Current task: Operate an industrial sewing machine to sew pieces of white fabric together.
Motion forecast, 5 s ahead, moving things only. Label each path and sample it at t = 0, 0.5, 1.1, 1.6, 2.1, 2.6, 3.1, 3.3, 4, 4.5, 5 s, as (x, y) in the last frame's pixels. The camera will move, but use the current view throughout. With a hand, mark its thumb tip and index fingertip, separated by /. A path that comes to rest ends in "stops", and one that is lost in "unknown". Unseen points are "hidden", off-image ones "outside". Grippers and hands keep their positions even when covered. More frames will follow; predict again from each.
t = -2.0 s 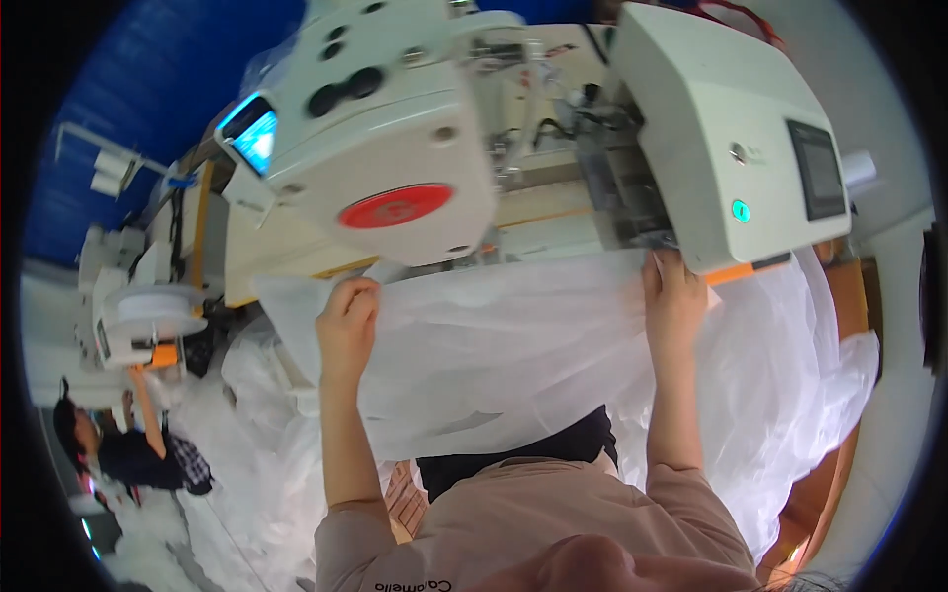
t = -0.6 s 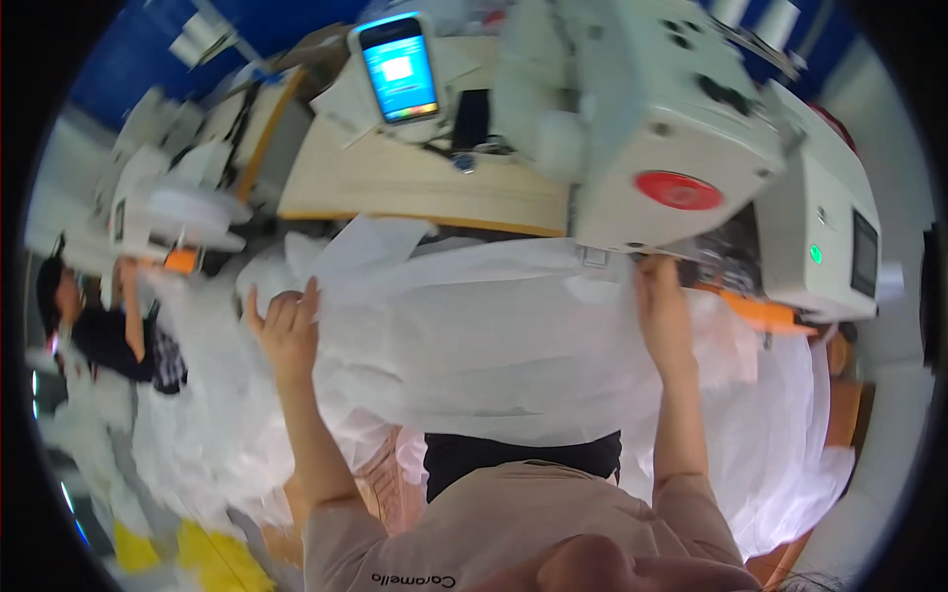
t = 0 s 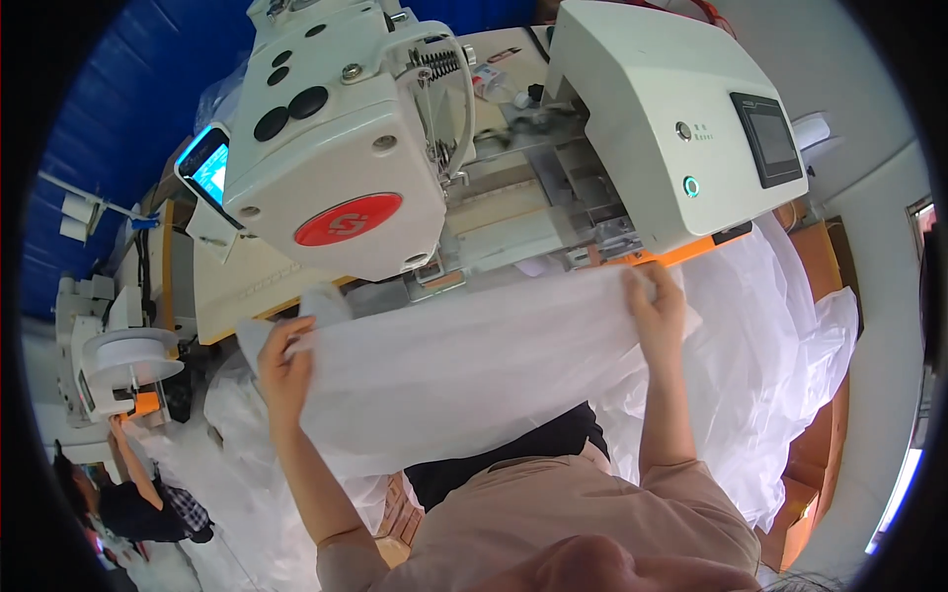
sheer white fabric piece: (474, 370) (436, 383) (549, 327) (565, 334) (650, 373) (670, 385) hidden hidden hidden hidden hidden
sheer white fabric piece: hidden (209, 524) (269, 482) (322, 424) (318, 439) (321, 406) (392, 386) (382, 390) (393, 380) (429, 387) (466, 374)
left hand: (303, 339)/(306, 325) (341, 312)/(329, 297) (387, 321)/(357, 301) (328, 474)/(315, 483) (414, 432)/(390, 429) (394, 373)/(386, 352) (388, 315)/(393, 292) (380, 315)/(381, 299) (363, 342)/(364, 330) (300, 367)/(307, 346) (380, 329)/(380, 319)
right hand: (620, 275)/(617, 274) (627, 223)/(643, 219) (665, 223)/(669, 212) (650, 229)/(658, 205) (614, 305)/(608, 282) (443, 345)/(449, 347) (500, 256)/(513, 250) (502, 258)/(515, 254) (496, 267)/(509, 246) (577, 306)/(580, 291) (630, 247)/(633, 230)

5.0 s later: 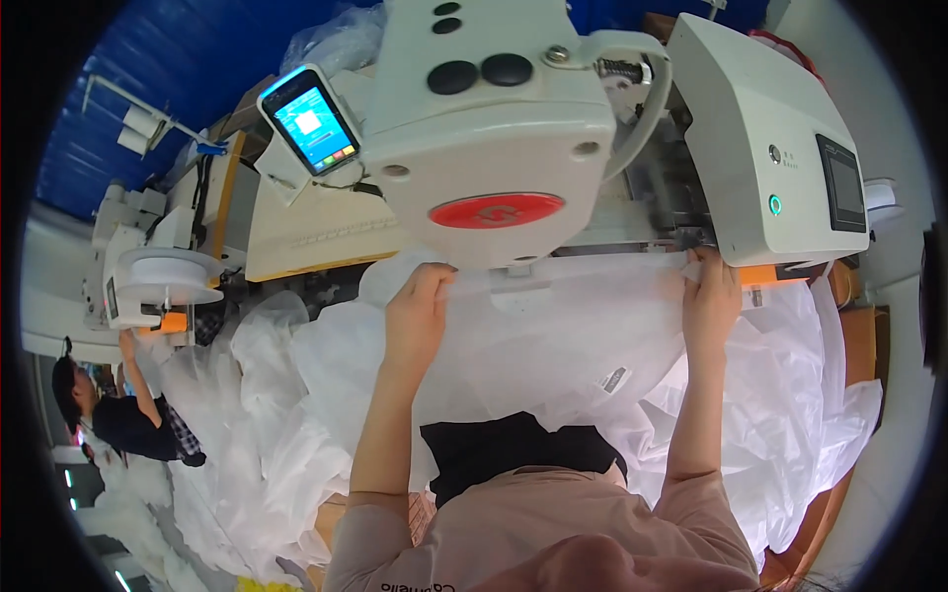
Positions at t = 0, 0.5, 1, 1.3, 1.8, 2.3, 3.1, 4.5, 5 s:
sheer white fabric piece: (533, 340) (520, 353) (464, 342) (464, 344) (561, 339) (455, 369) (407, 380) (510, 304) (565, 314)
sheer white fabric piece: hidden hidden hidden hidden hidden hidden hidden (235, 407) (281, 367)
left hand: (440, 295)/(442, 284) (361, 350)/(360, 347) (251, 350)/(250, 333) (265, 331)/(269, 319) (367, 288)/(375, 273) (405, 280)/(402, 274) (321, 317)/(324, 303) (253, 404)/(234, 397) (376, 343)/(368, 330)
right hand: (694, 266)/(700, 250) (567, 266)/(577, 258) (585, 256)/(592, 250) (578, 264)/(586, 257) (703, 283)/(709, 284) (710, 248)/(723, 244) (617, 249)/(631, 237) (721, 234)/(729, 228) (737, 250)/(744, 239)

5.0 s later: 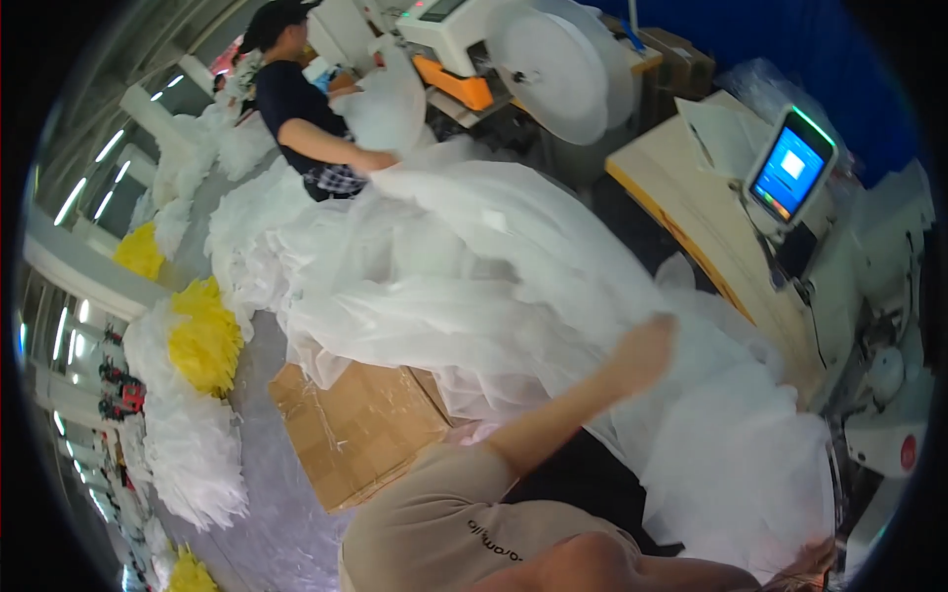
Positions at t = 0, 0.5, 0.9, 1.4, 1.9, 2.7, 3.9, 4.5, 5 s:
sheer white fabric piece: (733, 466) (735, 560) outside hidden hidden hidden hidden hidden hidden
sheer white fabric piece: (555, 252) (619, 349) (645, 400) (704, 428) (731, 465) (720, 421) (778, 479) (740, 435) (719, 412)
left hand: (659, 345)/(659, 327) (523, 375)/(527, 375) (644, 234)/(627, 237) (654, 343)/(662, 330) (696, 426)/(714, 430) (726, 386)/(728, 379) (771, 385)/(784, 388) (722, 402)/(724, 396) (648, 310)/(658, 300)
right hand: (829, 541)/(834, 539) (779, 584)/(796, 572) (692, 542)/(711, 518) (736, 553)/(758, 534) (771, 488)/(765, 485) (829, 452)/(826, 453) (811, 537)/(820, 533) (838, 483)/(847, 482) (828, 471)/(836, 466)

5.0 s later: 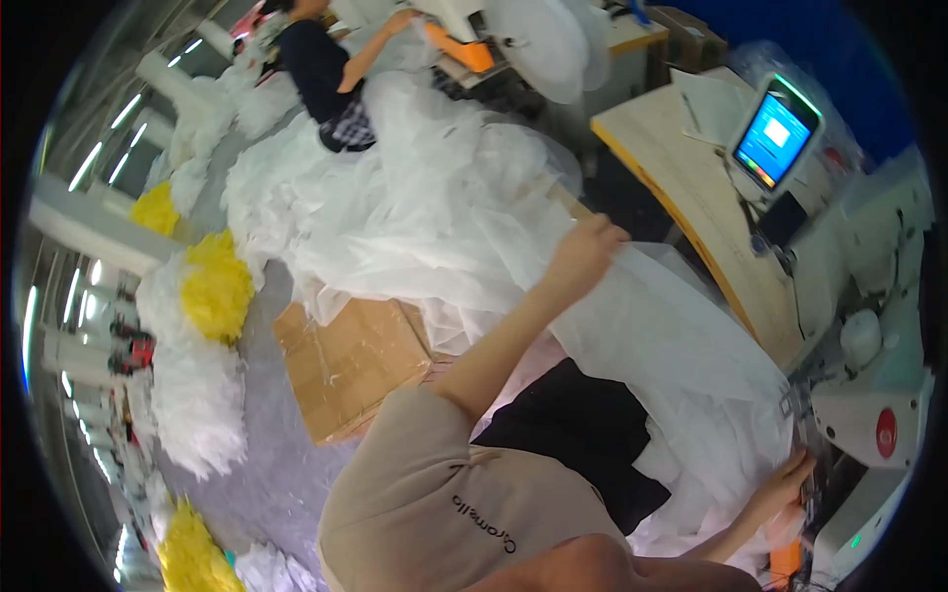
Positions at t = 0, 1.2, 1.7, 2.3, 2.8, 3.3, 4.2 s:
sheer white fabric piece: (681, 363) (755, 427) (698, 391) (702, 384) (748, 418) (758, 409) (718, 466)
left hand: (611, 251)/(622, 242) (723, 300)/(742, 299) (659, 298)/(661, 291) (577, 257)/(597, 247) (649, 246)/(663, 236) (724, 288)/(732, 289) (725, 378)/(728, 369)
right hand: (801, 452)/(810, 449) (793, 511)/(794, 518) (795, 435)/(800, 433) (783, 433)/(798, 429) (786, 474)/(791, 468) (801, 503)/(793, 516) (807, 520)/(807, 523)

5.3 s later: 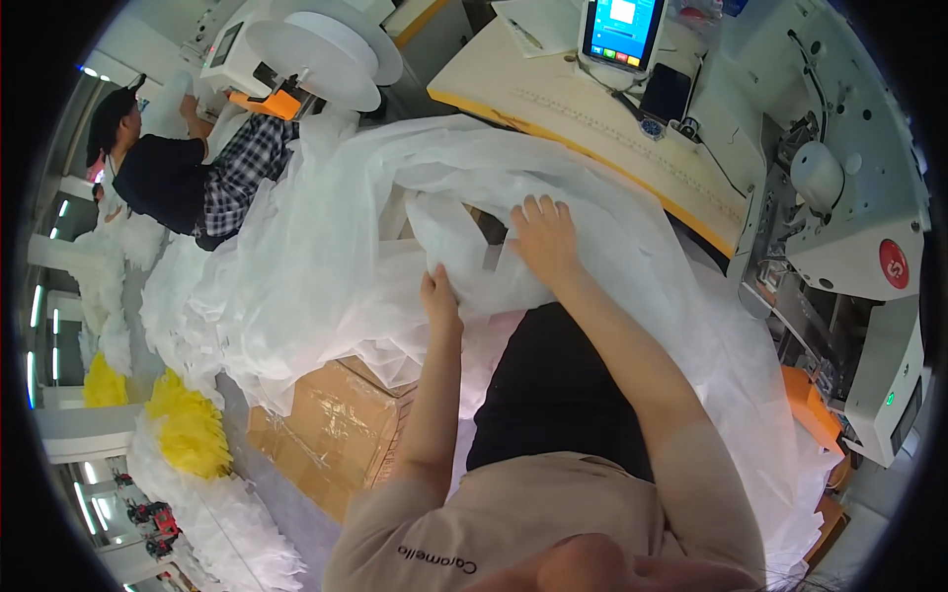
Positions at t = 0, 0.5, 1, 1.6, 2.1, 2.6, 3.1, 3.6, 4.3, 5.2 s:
sheer white fabric piece: (504, 207) (605, 301) (641, 297) (652, 303) (694, 307) (693, 305) (625, 292) (665, 267) (731, 327) (708, 337)
left hand: (435, 271)/(439, 273) (566, 303)/(562, 285) (599, 306)/(602, 289) (618, 349)/(623, 327) (653, 309)/(655, 298) (711, 252)/(696, 255) (536, 324)/(526, 326) (535, 132)/(528, 128) (666, 242)/(659, 242) (549, 329)/(557, 311)
right hand: (525, 236)/(529, 230) (740, 373)/(736, 377) (628, 343)/(636, 324) (693, 343)/(695, 322) (769, 319)/(766, 304) (782, 319)/(770, 325) (786, 308)/(777, 310) (781, 317)/(790, 312) (813, 375)/(813, 378) (784, 313)/(798, 315)

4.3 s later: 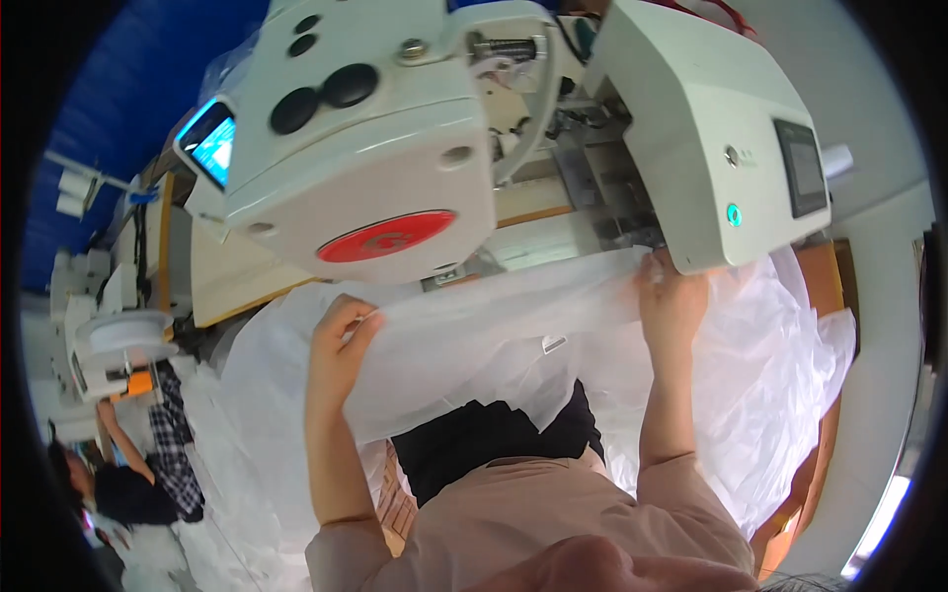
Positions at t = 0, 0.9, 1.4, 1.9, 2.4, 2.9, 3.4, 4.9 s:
sheer white fabric piece: (489, 333) (480, 355) (389, 376) (443, 351) (506, 349) (387, 426) (425, 375) (474, 359)
left hand: (374, 325)/(371, 328) (370, 443)/(363, 429) (302, 444)/(302, 434) (365, 336)/(345, 306) (391, 359)/(377, 351) (239, 461)/(236, 462) (373, 354)/(357, 329) (344, 343)/(342, 340)
right hand: (646, 266)/(652, 265) (529, 274)/(547, 262) (516, 284)/(529, 271) (561, 281)/(567, 287) (668, 261)/(671, 254) (534, 288)/(536, 282) (571, 293)/(571, 293) (641, 244)/(649, 233)

